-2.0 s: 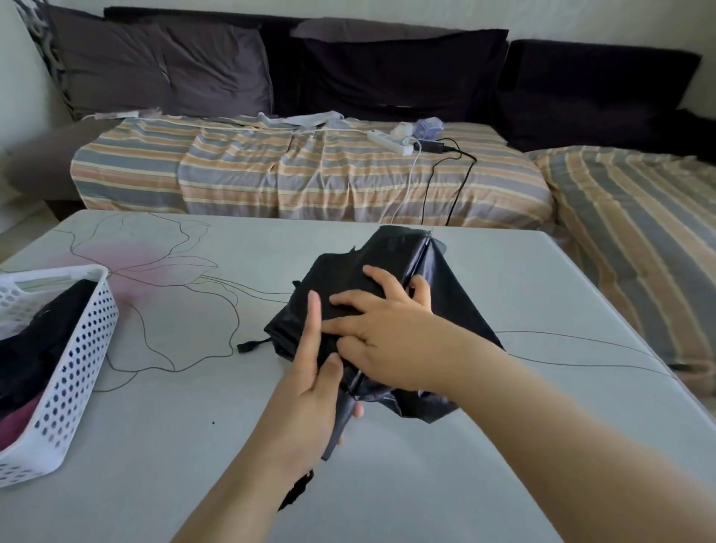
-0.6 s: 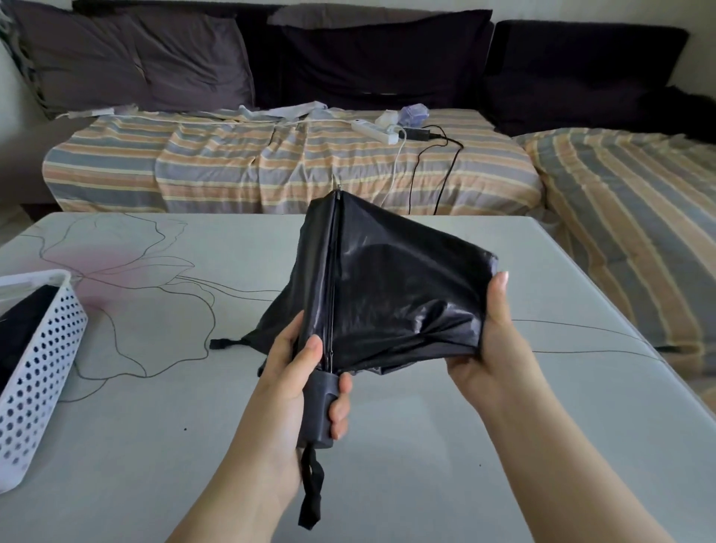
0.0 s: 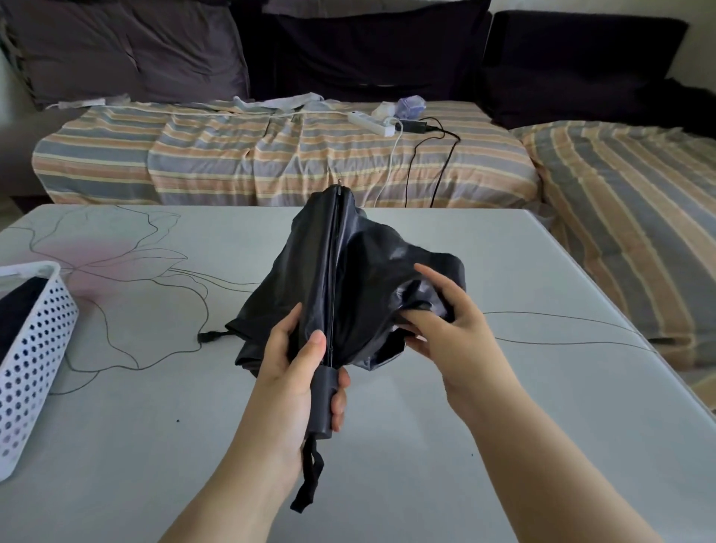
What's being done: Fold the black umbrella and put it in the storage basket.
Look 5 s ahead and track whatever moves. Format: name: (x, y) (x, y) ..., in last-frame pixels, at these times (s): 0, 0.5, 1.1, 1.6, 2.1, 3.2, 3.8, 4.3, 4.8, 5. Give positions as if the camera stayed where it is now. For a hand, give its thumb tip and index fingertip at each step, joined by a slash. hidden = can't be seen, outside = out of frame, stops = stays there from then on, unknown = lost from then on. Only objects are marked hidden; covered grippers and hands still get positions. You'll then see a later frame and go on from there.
black folding umbrella: (347, 293) (349, 295) (322, 267) (327, 289) (320, 279) (327, 292) (321, 286) (365, 327) (325, 309) (311, 296)
left hand: (321, 326)/(318, 296) (332, 331)/(326, 298) (296, 315)/(289, 283) (296, 326)/(295, 299) (293, 320)/(282, 288) (289, 327)/(311, 309) (294, 323)/(296, 296) (346, 375)/(320, 303) (299, 326)/(302, 285) (282, 315)/(285, 277)
right hand: (399, 310)/(409, 262) (427, 319)/(432, 267) (452, 327)/(436, 263) (419, 335)/(399, 320) (390, 337)/(394, 304) (410, 322)/(398, 313) (397, 338)/(416, 357) (374, 279)/(395, 225) (438, 290)/(472, 275) (407, 319)/(394, 353)

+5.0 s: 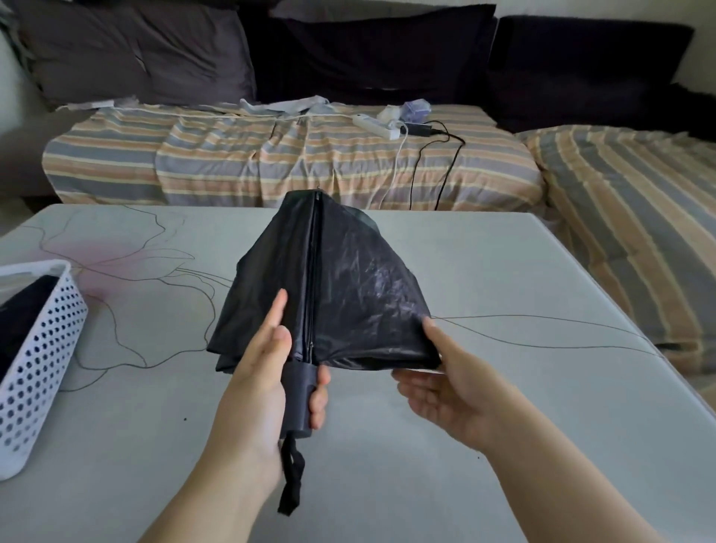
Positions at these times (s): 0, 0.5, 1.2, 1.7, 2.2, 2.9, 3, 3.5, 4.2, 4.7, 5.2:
black folding umbrella: (320, 297) (346, 301) (359, 321) (380, 326) (375, 322) (351, 303) (357, 299) (351, 302) (336, 285) (322, 278) (345, 297)
left hand: (292, 315)/(295, 277) (339, 382)/(355, 318) (341, 361)/(358, 399) (364, 375)/(303, 297) (348, 343)/(382, 331) (314, 343)/(319, 353) (315, 343)/(318, 354) (321, 343)/(323, 346) (304, 328)/(304, 314) (294, 324)/(287, 296) (307, 336)/(305, 307)
right hand: (414, 320)/(400, 354) (400, 238)/(374, 270) (401, 279)/(387, 268) (353, 328)/(336, 306) (412, 273)/(395, 233) (397, 329)/(393, 324) (414, 310)/(404, 299) (460, 289)/(438, 286) (456, 315)/(449, 260) (405, 334)/(404, 280) (500, 267)/(479, 292)

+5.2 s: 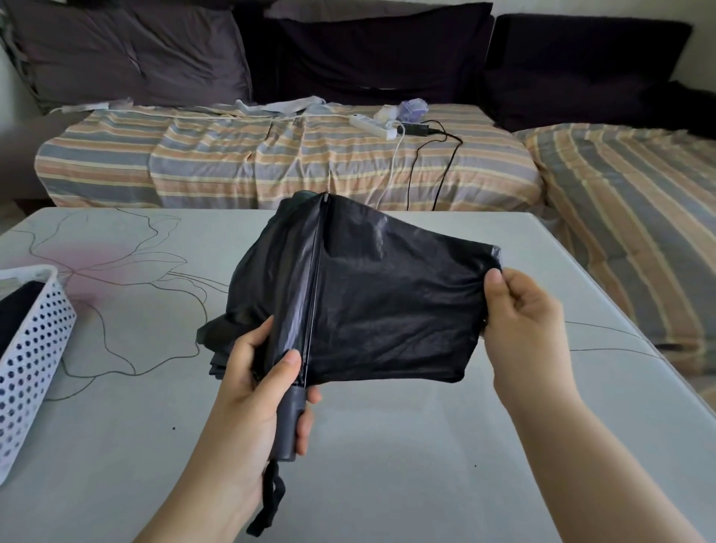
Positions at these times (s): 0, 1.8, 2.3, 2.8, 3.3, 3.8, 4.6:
black folding umbrella: (336, 302) (378, 302) (343, 310) (374, 314) (374, 296) (354, 290) (386, 332)
right hand: (496, 270)/(474, 296) (271, 358)/(273, 282) (359, 312)/(385, 330) (370, 335)/(380, 352) (371, 306)/(371, 323) (387, 317)/(401, 311) (432, 296)/(447, 228)

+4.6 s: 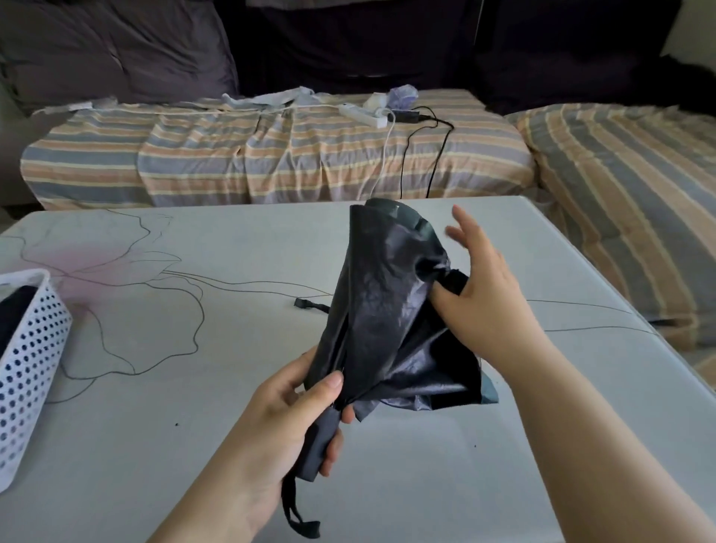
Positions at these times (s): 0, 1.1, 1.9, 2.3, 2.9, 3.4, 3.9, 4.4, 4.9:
black folding umbrella: (380, 319) (364, 315) (362, 306) (352, 306) (346, 298) (340, 297) (345, 297) (345, 304) (351, 302)
left hand: (345, 378)/(364, 358) (315, 356)/(328, 330) (312, 348)/(319, 324) (313, 350)/(321, 322) (311, 347)/(321, 319) (303, 349)/(313, 319) (309, 347)/(318, 318) (301, 348)/(311, 311) (301, 348)/(317, 312)
right hand: (426, 281)/(438, 213) (409, 316)/(380, 331) (410, 343)/(383, 328) (386, 387)/(379, 355) (374, 344)/(356, 299) (386, 340)/(352, 291) (397, 334)/(366, 287) (408, 330)/(377, 336) (435, 300)/(399, 324)

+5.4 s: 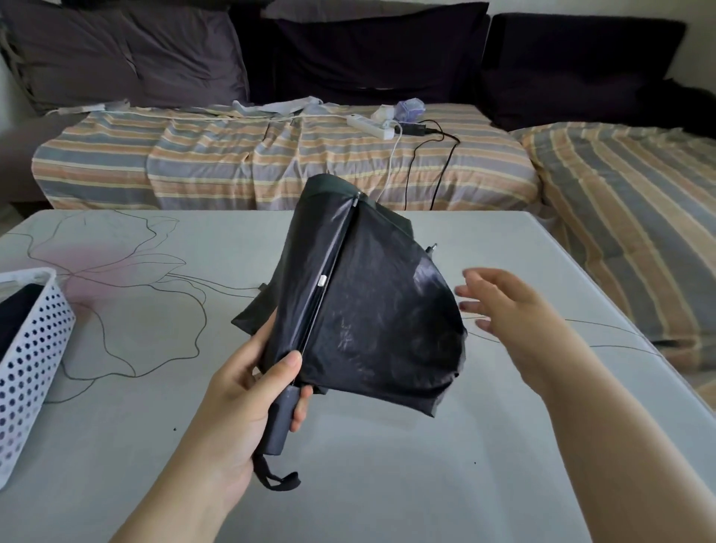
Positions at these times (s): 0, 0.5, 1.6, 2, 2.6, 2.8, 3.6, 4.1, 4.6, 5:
black folding umbrella: (352, 302) (404, 354) (319, 281) (339, 288) (350, 323) (355, 331) (388, 367) (407, 391) (400, 421) (394, 419)
left hand: (306, 360)/(306, 305) (343, 411)/(323, 311) (286, 333)/(275, 285) (299, 339)/(291, 296) (354, 399)/(349, 406) (345, 406)/(345, 398) (351, 435)/(361, 437) (358, 446)/(356, 446) (363, 458)/(349, 463) (369, 457)/(338, 468)
right hand: (464, 277)/(455, 276) (476, 256)/(462, 277) (421, 288)/(383, 312) (412, 285)/(394, 280) (429, 231)/(441, 186) (423, 268)/(421, 229) (418, 302)/(389, 258) (438, 244)/(449, 210) (348, 340)/(353, 343) (326, 325)/(349, 338)

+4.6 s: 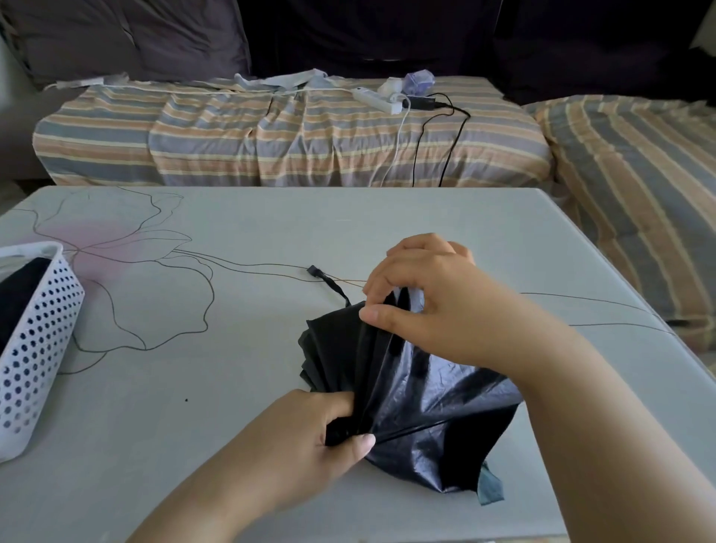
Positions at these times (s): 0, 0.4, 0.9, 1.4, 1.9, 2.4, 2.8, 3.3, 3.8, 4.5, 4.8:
black folding umbrella: (412, 392) (405, 390) (432, 416) (446, 405) (413, 366) (416, 379) (362, 272) (357, 273) (364, 276) (408, 278) (399, 266)
left hand: (374, 428)/(359, 433) (380, 427)/(349, 437) (389, 426)/(374, 462) (380, 405)/(337, 463) (333, 361)/(307, 283) (384, 400)/(375, 348) (301, 307)/(327, 318) (316, 313)/(330, 323) (336, 321)/(354, 336) (384, 357)/(364, 295) (366, 336)/(351, 287)
right hand: (360, 310)/(365, 314) (337, 295)/(360, 309) (367, 258)/(384, 225) (433, 269)/(440, 276) (349, 344)/(329, 337) (426, 271)/(413, 273) (465, 264)/(496, 266) (431, 274)/(414, 284) (345, 298)/(333, 346) (361, 312)/(374, 300) (388, 275)/(384, 278)

